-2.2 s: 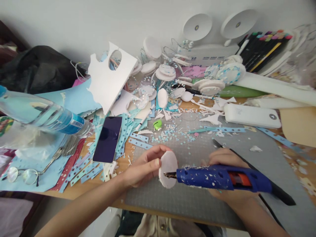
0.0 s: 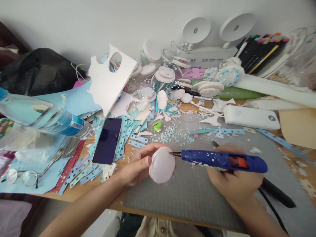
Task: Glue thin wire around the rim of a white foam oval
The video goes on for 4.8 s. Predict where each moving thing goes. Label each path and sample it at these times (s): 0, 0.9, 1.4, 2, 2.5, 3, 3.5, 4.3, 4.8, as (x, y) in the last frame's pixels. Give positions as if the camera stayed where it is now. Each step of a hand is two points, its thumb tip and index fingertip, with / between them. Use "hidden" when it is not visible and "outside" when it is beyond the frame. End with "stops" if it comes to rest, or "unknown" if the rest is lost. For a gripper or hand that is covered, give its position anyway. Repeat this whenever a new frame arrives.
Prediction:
blue hot glue gun: (223, 161) (225, 168) (226, 168) (251, 151) (276, 159) (297, 165) stops
white foam oval: (162, 165) (155, 156) (156, 157) (155, 156) (151, 156) (149, 154) (148, 154) (156, 164) (156, 163)
left hand: (149, 159)/(169, 151) (139, 146)/(162, 142) (138, 147)/(164, 144) (142, 146)/(162, 142) (140, 146)/(159, 144) (138, 143)/(157, 142) (137, 143)/(157, 141) (141, 157)/(164, 145) (141, 160)/(162, 144)
right hand: (210, 153)/(215, 161) (207, 160)/(215, 163) (207, 159)/(216, 162) (220, 148)/(230, 155) unknown

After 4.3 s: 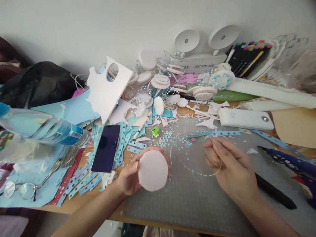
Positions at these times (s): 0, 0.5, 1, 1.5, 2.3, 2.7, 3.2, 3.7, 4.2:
white foam oval: (153, 170) (153, 170) (155, 171) (157, 172) (160, 169) (160, 168) (158, 168) (155, 168) (154, 169)
thin silver wire: (194, 158) (190, 160) (189, 157) (190, 162) (186, 153) (183, 152) stops
left hand: (138, 164)/(162, 152) (138, 168)/(159, 150) (140, 172)/(160, 152) (143, 172)/(162, 153) (148, 176)/(160, 149) (150, 175)/(161, 149) (146, 172)/(160, 148) (139, 169)/(159, 148) (136, 168)/(159, 149)
right hand: (215, 142)/(206, 147) (210, 145)/(202, 150) (209, 149)/(202, 145) (209, 153)/(196, 150) (204, 159)/(197, 147) (202, 159)/(195, 148) (203, 155)/(194, 145) (203, 149)/(196, 141) (202, 145)/(194, 139)

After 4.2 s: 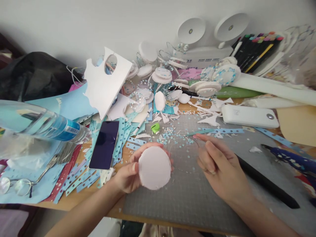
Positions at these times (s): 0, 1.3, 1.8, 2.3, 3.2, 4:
white foam oval: (155, 168) (155, 170) (155, 171) (163, 169) (165, 169) (165, 170)
thin silver wire: (185, 151) (188, 155) (191, 157) (188, 158) (178, 162) (177, 162)
left hand: (135, 167)/(160, 146) (136, 168)/(161, 149) (135, 165)/(162, 150) (154, 179)/(165, 149) (162, 194)/(161, 149) (160, 196)/(160, 152)
right hand: (206, 143)/(197, 137) (209, 149)/(201, 140) (207, 157)/(206, 142) (208, 167)/(203, 156) (185, 195)/(172, 194) (182, 196)/(167, 193)

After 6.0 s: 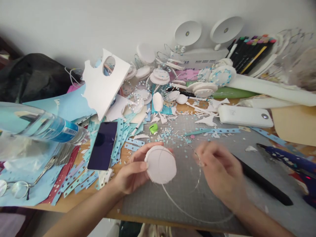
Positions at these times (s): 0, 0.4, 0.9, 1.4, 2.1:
white foam oval: (161, 165) (163, 169) (160, 164) (161, 172) (161, 173)
thin silver wire: (183, 186) (160, 190) (158, 186) (156, 190) (164, 192)
left hand: (147, 166)/(162, 145) (160, 162)/(162, 149) (158, 157)/(158, 149) (164, 165)/(159, 156) (163, 167)/(152, 160)
right hand: (211, 161)/(208, 173) (186, 151)/(189, 160) (182, 153)/(191, 173) (173, 185)/(172, 188) (172, 178)/(179, 186)

